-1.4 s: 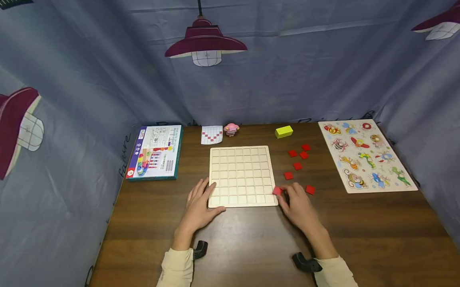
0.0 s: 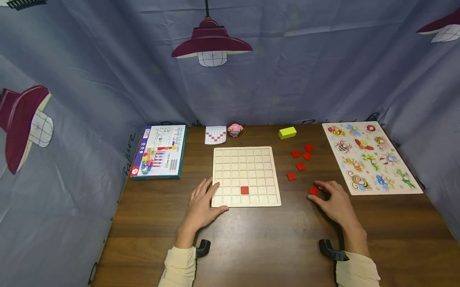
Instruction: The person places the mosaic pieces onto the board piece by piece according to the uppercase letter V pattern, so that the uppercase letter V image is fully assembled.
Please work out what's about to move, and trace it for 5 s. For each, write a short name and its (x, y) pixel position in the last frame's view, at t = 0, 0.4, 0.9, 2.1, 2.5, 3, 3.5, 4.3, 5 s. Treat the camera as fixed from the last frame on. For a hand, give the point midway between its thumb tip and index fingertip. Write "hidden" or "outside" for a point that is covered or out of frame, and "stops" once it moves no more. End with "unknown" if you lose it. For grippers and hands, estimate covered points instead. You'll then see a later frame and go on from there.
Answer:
red square mosaic tile: (314, 191) (310, 188) (250, 181) (235, 182) stops
red square mosaic tile: (291, 176) (291, 176) (291, 176) (291, 176) (292, 177) (285, 174) (241, 177) (227, 173) (227, 175)
right hand: (316, 190) (318, 190) (258, 182) (298, 178) (301, 178) (293, 177) (248, 178) (232, 173) (309, 169)

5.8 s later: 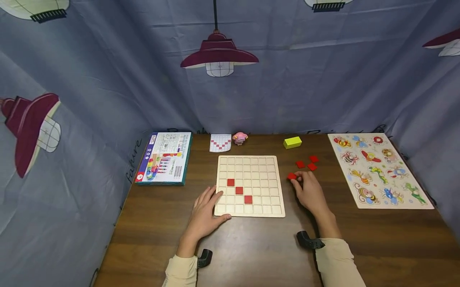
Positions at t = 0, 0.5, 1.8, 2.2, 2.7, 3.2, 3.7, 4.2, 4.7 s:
red square mosaic tile: (292, 176) (247, 173) (223, 174) stops
red square mosaic tile: (312, 167) (312, 167) (312, 167) (312, 167) (312, 167) (313, 169) (310, 174) (287, 181) (266, 189)
right hand: (299, 178) (253, 174) (227, 175) (267, 174) (323, 171) (322, 171) (319, 176) (296, 183) (274, 191)

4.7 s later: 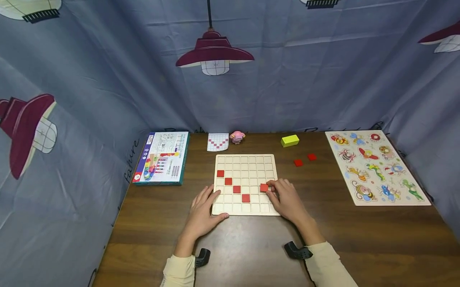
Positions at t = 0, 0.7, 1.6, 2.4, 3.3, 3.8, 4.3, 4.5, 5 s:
red square mosaic tile: (264, 187) (254, 189) stops
red square mosaic tile: (298, 163) (298, 163) (298, 163) (297, 163) (300, 168) (299, 170) (281, 176) (271, 180) (264, 181)
right hand: (271, 189) (261, 191) (262, 190) (307, 164) (309, 170) (307, 172) (290, 178) (280, 180) (272, 182)

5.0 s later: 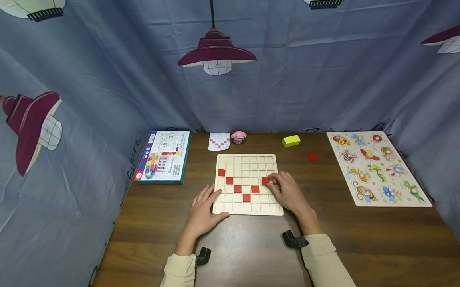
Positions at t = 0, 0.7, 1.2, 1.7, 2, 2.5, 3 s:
red square mosaic tile: (313, 157) (313, 157) (313, 157) (312, 157) (311, 160) (302, 168) hidden
right hand: (273, 182) (270, 182) (290, 170) (320, 160) (320, 160) (310, 169) unknown

